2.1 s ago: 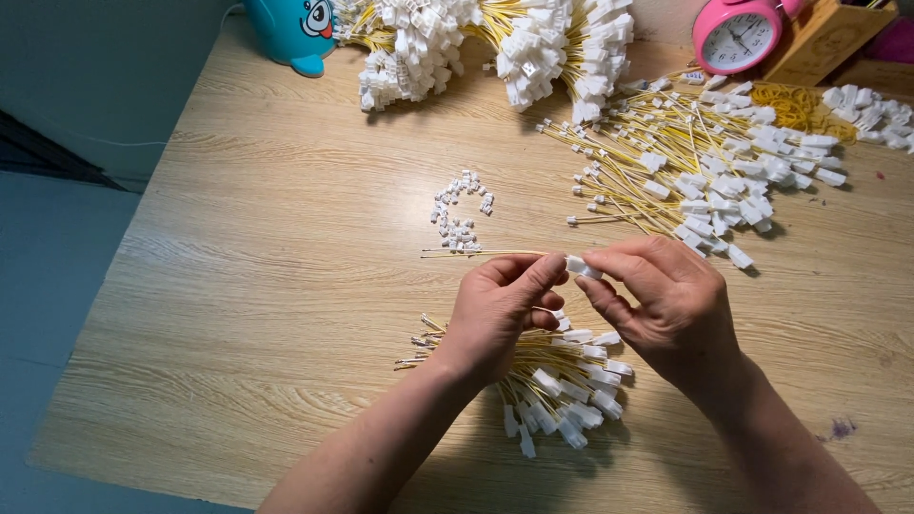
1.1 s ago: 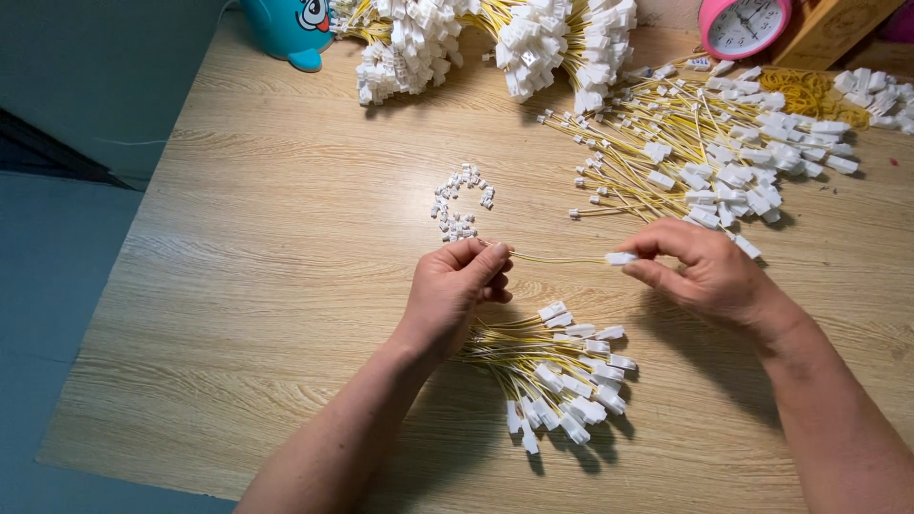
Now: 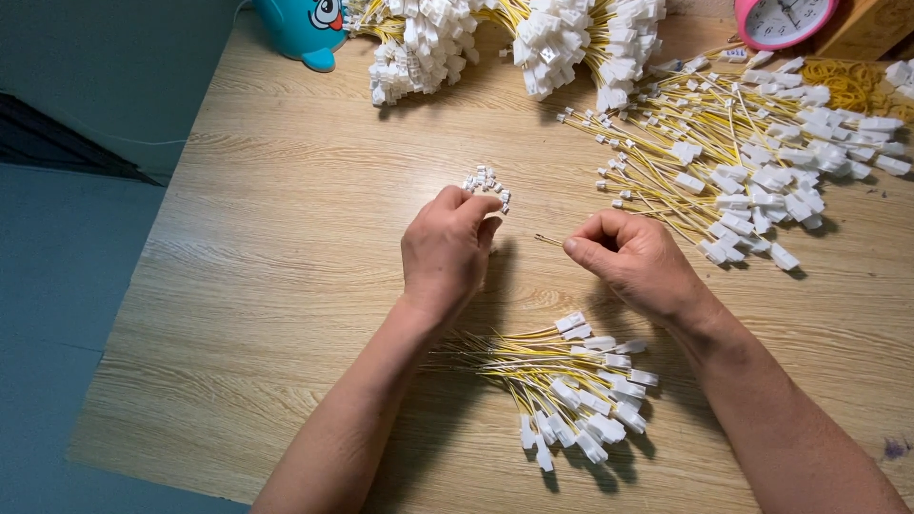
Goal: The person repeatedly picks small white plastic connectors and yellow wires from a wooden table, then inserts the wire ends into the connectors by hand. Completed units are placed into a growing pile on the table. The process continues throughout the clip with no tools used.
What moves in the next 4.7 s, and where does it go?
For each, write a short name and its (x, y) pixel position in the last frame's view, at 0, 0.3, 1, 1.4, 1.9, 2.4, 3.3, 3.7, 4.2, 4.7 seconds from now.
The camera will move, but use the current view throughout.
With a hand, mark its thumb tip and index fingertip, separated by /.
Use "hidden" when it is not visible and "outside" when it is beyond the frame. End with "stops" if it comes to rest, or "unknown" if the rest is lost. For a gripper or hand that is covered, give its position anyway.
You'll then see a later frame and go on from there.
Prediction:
yellow and white wire pair with white plug: (558, 244) (562, 245) (569, 236) (561, 243) (578, 230) (564, 250) stops
small white connector: hidden hidden hidden hidden (536, 229) (537, 229) (541, 238) (544, 240) (552, 244) (545, 241)
left hand: (496, 219)/(497, 205) (503, 216)/(505, 214) (558, 242)/(552, 232) (554, 239)/(552, 242) (530, 233)/(539, 214) (529, 230)/(535, 218) (533, 236)/(539, 224) (537, 238)/(542, 226) (544, 242)/(549, 230) (535, 242)/(542, 230)
right hand: (569, 246)/(570, 249) (572, 247)/(572, 249) (576, 236)/(578, 236) (562, 250)/(563, 243) (586, 228)/(588, 236) (572, 245)/(573, 257) (574, 251)/(576, 261) (576, 252)/(577, 262) (571, 252)/(573, 257) (555, 255)/(552, 244)

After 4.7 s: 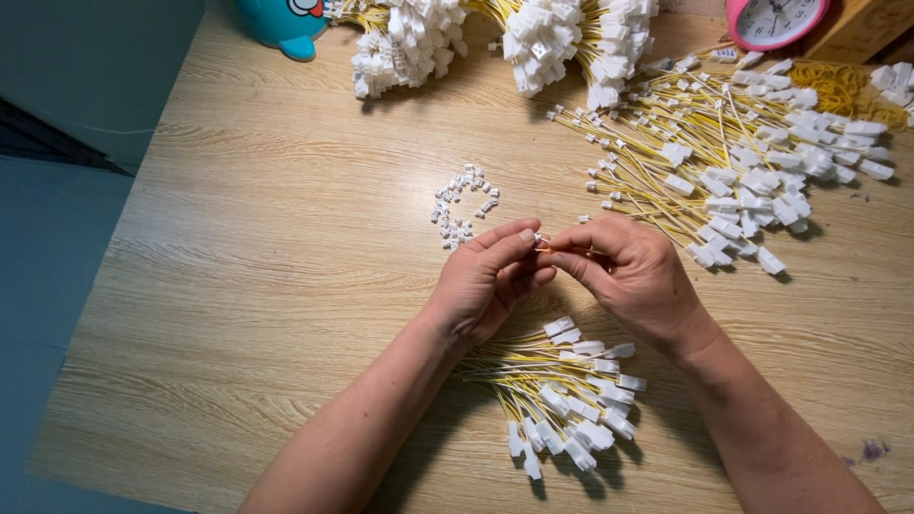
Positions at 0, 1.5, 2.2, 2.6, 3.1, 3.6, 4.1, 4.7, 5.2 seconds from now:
yellow and white wire pair with white plug: (554, 250) (565, 242) (567, 243) (566, 242) (569, 242) (569, 245) (634, 180) hidden hidden
yellow and white wire pair with white plug: hidden hidden hidden hidden hidden hidden hidden (548, 293) (619, 224)
left hand: (529, 238)/(536, 225) (525, 237)/(526, 223) (527, 236)/(528, 225) (526, 235)/(529, 225) (527, 236)/(528, 223) (533, 239)/(534, 227) (509, 217)/(512, 189) (534, 323)/(536, 262) (528, 297)/(473, 203)
right hand: (550, 252)/(547, 240) (549, 240)/(561, 244) (549, 243)/(557, 243) (551, 242)/(558, 245) (550, 242)/(562, 246) (546, 240)/(558, 247) (637, 192)/(644, 172) (555, 296)/(567, 288) (673, 234)/(674, 220)

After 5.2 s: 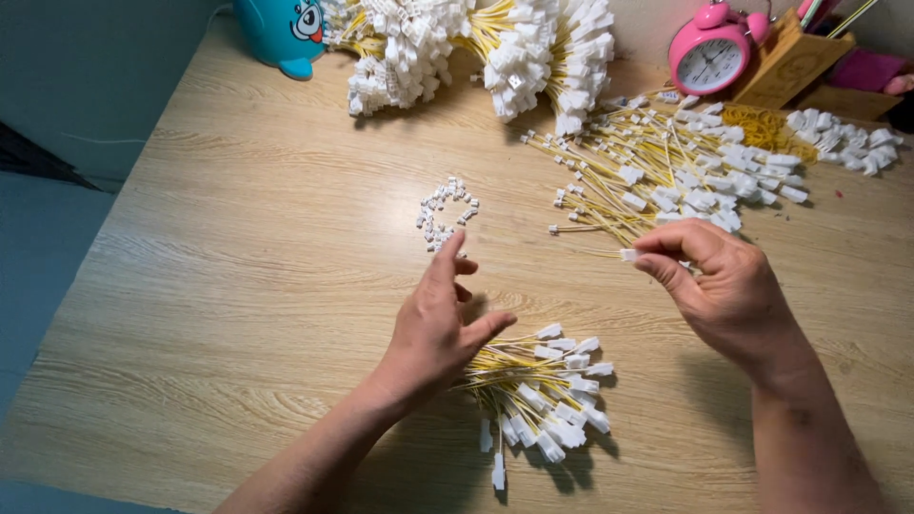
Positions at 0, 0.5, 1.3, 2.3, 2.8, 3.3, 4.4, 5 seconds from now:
yellow and white wire pair with white plug: (593, 253) (515, 258) (536, 259) (512, 255) (517, 258) (522, 260) (531, 269) (530, 267)
left hand: (512, 318)/(461, 232) (539, 247)/(541, 265) (498, 245)/(514, 247) (489, 260)/(472, 236) (471, 236)/(453, 225) (476, 235)/(478, 227) (507, 254)/(513, 247) (497, 250)/(506, 235)
right hand: (639, 262)/(639, 249) (569, 275)/(567, 269) (555, 260)/(550, 246) (521, 250)/(522, 256) (526, 258)/(529, 260) (531, 252)/(533, 258) (537, 265)/(539, 259) (537, 261)/(538, 265)

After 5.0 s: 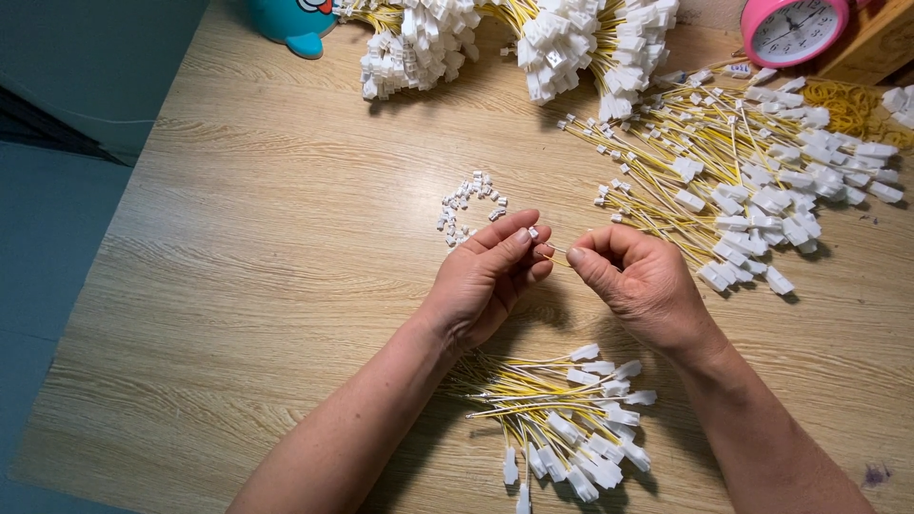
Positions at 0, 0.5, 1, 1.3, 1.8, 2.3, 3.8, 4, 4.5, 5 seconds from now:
small white connector: (533, 233) (531, 234) (536, 237) (539, 241) (540, 241) (542, 246) (542, 240) (545, 242) stops
left hand: (525, 234)/(535, 216) (527, 234)/(537, 217) (527, 235)/(538, 223) (532, 241)/(539, 224) (531, 240)/(533, 216) (536, 243)/(536, 217) (534, 240)/(531, 221) (535, 243)/(535, 222) (539, 246)/(539, 222) (540, 249)/(541, 223)

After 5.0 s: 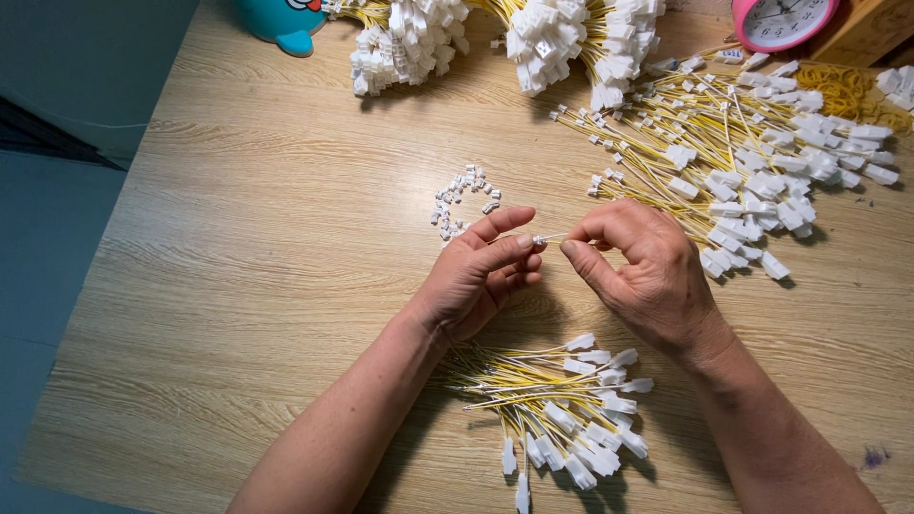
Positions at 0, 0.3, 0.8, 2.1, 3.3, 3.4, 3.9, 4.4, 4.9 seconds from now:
yellow and white wire pair with white plug: (566, 240) (572, 243) (574, 248) (682, 205) stops
small white connector: (538, 240) (541, 244) (540, 247) (648, 140) stops
yellow and white wire pair with white plug: hidden hidden hidden hidden (614, 225) (580, 224) (553, 227) (564, 227) (542, 238)
left hand: (529, 241)/(531, 216) (532, 243)/(530, 215) (531, 246)/(531, 217) (517, 227)/(523, 202) (522, 304)/(456, 201) (523, 267)/(468, 198) (576, 223)/(587, 235) (511, 203)/(514, 218) (533, 227)/(537, 230)
right hand: (565, 237)/(569, 246) (568, 241)/(572, 246) (569, 245)/(571, 248) (645, 221)/(647, 194) (681, 229)/(660, 225) (678, 223)/(651, 221) (634, 232)/(612, 230) (643, 234)/(623, 238) (545, 239)/(539, 234)

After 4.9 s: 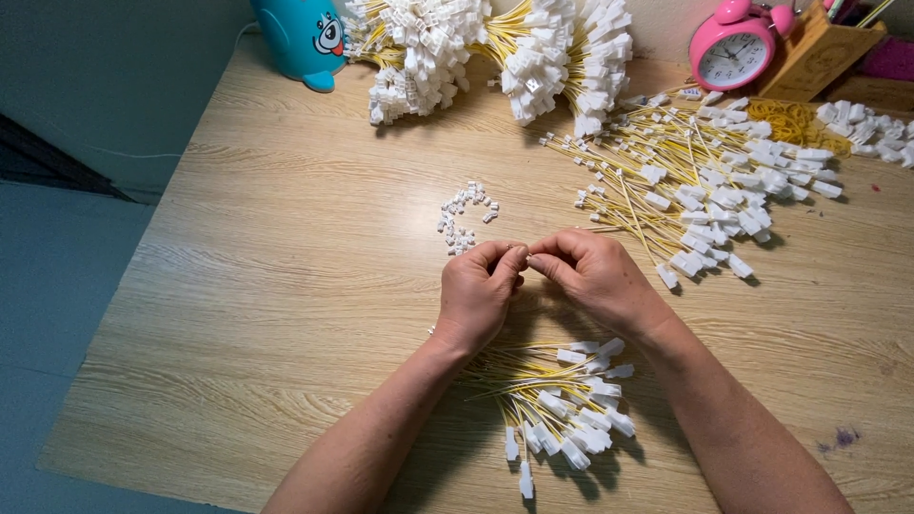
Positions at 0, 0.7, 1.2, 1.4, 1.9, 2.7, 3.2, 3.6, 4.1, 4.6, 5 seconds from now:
yellow and white wire pair with white plug: (528, 257) (535, 247) (541, 249) (550, 237) (544, 237) (547, 242) stops
small white connector: hidden hidden hidden (517, 229) (514, 235) (518, 240) (520, 250) stops
left hand: (520, 247)/(525, 251) (486, 229)/(475, 214) (486, 221)/(487, 221) (516, 236)/(511, 225) (510, 236)/(513, 226) (510, 235)/(519, 239) (513, 241)/(519, 249) stops
right hand: (531, 258)/(526, 254) (543, 247)/(545, 248) (548, 252)/(546, 247) (560, 234)/(554, 230) (548, 234)/(550, 234) (551, 234)/(553, 235) (550, 241)/(551, 245) (543, 243)/(545, 245) (554, 243)/(553, 245) stops

